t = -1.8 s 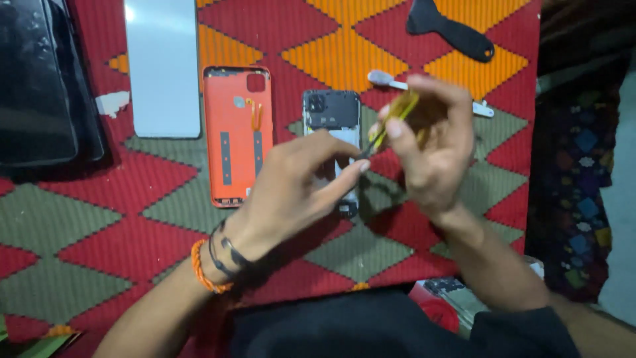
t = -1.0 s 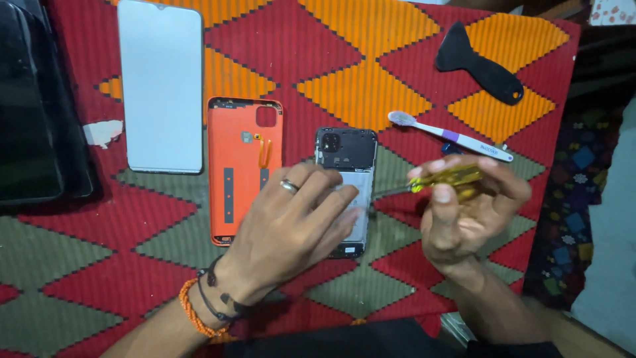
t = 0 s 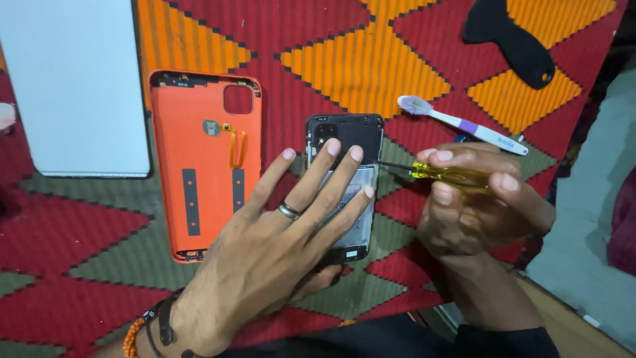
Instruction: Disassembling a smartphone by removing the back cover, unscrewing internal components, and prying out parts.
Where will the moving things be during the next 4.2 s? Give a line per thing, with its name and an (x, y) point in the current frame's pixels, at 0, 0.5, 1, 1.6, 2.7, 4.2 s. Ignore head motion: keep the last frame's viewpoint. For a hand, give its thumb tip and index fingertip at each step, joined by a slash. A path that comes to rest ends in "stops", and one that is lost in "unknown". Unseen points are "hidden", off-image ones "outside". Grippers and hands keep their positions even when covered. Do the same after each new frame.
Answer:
yellow-handled screwdriver: (435, 172) (438, 173) (444, 180) (438, 171) (441, 187) (437, 180)
left hand: (336, 267)/(368, 186) (337, 268)/(369, 184) (340, 270)/(371, 187) (344, 267)/(369, 186) (346, 271)/(371, 189) (328, 282)/(371, 193)
right hand: (448, 181)/(499, 188) (441, 180)/(496, 189) (446, 199)/(496, 195) (449, 177)/(497, 189) (446, 185)/(495, 202) (462, 199)/(482, 199)

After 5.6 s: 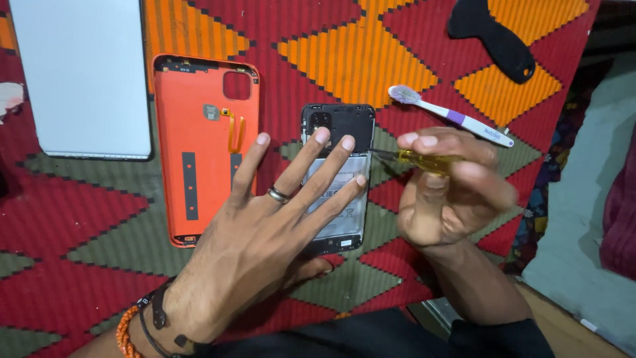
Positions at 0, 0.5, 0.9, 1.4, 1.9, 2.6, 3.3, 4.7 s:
right hand: (441, 171)/(462, 169) (419, 194)/(452, 163) (411, 169)/(455, 166) (443, 161)/(507, 162) (447, 169)/(461, 159) (453, 178)/(460, 163) (440, 177)/(458, 159) (451, 173)/(464, 151)

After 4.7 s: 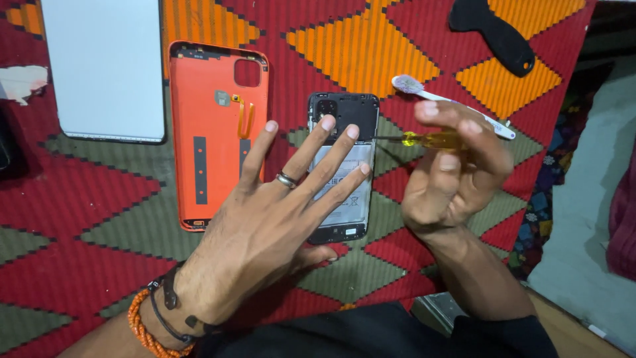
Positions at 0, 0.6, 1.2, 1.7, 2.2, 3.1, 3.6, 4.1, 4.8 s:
yellow-handled screwdriver: (425, 140) (426, 142) (423, 149) (420, 148) (427, 141) (436, 140) (471, 85) (436, 82) (434, 87)
left hand: (329, 256)/(368, 162) (330, 253)/(369, 164) (329, 255)/(368, 163) (330, 253)/(366, 161) (328, 254)/(368, 165) (330, 250)/(369, 161) (327, 248)/(366, 158) (331, 241)/(366, 154) (381, 260)/(411, 237)
right hand: (453, 154)/(465, 131) (440, 151)/(489, 146) (421, 162)/(449, 148) (417, 156)/(449, 140) (449, 150)/(472, 136) (441, 144)/(475, 143) (488, 88)/(539, 74) (449, 95)/(486, 80) (421, 97)/(464, 90)

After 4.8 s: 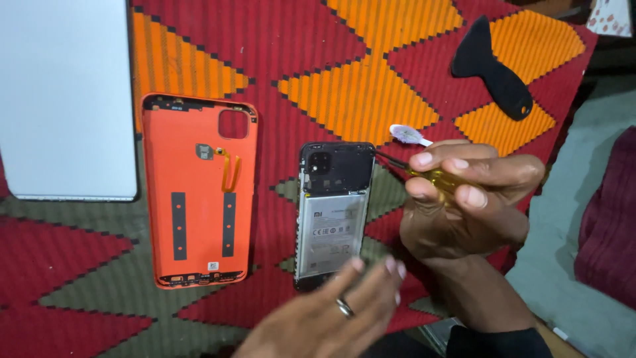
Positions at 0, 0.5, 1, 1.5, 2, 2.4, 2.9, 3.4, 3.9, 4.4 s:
yellow-handled screwdriver: (434, 176) (445, 172) (436, 169) (435, 169) (443, 173) (439, 172) (444, 166) (431, 168) (424, 169) (443, 171)
left hand: (368, 323)/(398, 296) (366, 286)/(396, 253) (352, 272)/(380, 257) (346, 273)/(373, 252) (348, 268)/(372, 239) (347, 275)/(373, 246) (349, 275)/(375, 247) (351, 271)/(370, 251) stops
right hand: (419, 180)/(467, 192) (442, 163)/(500, 180) (454, 188)/(481, 191) (462, 174)/(517, 187) (530, 216)/(523, 191) (533, 187)/(467, 177) (509, 198)/(508, 178) (469, 206)/(489, 193) (443, 201)/(481, 197) (461, 181)/(541, 198)

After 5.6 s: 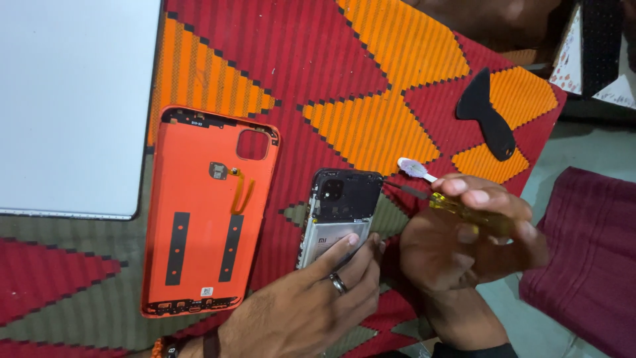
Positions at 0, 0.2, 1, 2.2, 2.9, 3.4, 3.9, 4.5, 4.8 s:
yellow-handled screwdriver: (452, 206) (450, 211) (450, 214) (451, 212) (453, 204) (451, 210) (452, 210) (550, 246) (412, 200)
left hand: (355, 300)/(371, 274) (356, 303)/(374, 276) (356, 305)/(374, 277) (355, 305)/(372, 280) (357, 307)/(373, 279) (357, 306)/(372, 283) (356, 306)/(372, 281) (346, 310)/(363, 287) (345, 307)/(368, 284)
right hand: (473, 255)/(523, 231) (463, 233)/(510, 238) (461, 236)/(512, 242) (458, 222)/(512, 237) (475, 231)/(531, 227) (468, 240)/(519, 230) (468, 224)/(515, 240) (563, 280)/(570, 227) (422, 204)/(481, 202)

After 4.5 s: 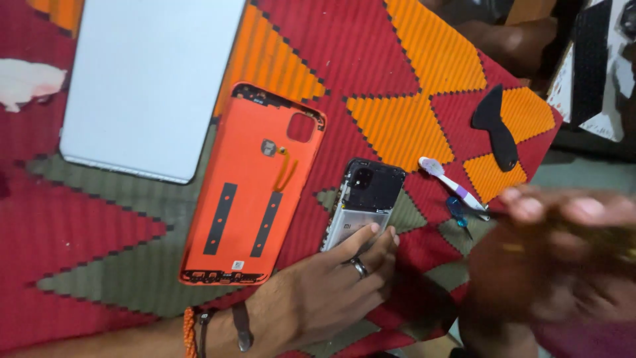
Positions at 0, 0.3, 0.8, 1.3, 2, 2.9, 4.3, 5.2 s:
yellow-handled screwdriver: (561, 235) (448, 185) (450, 188) (443, 192) (441, 189) (433, 196) (451, 195) (453, 200)
left hand: (363, 296)/(378, 276) (363, 292)/(385, 273) (363, 288)/(378, 271) (365, 286)/(377, 275) (369, 287)/(381, 271) (364, 290)/(381, 277) (384, 298)/(397, 283) (387, 305)/(398, 284)
right hand: (574, 261)/(577, 220) (456, 190)/(514, 186) (449, 190)/(499, 190) (432, 193)/(490, 200) (419, 193)/(496, 195) (417, 201)/(477, 209) (444, 204)/(496, 201) (453, 222)/(479, 210)

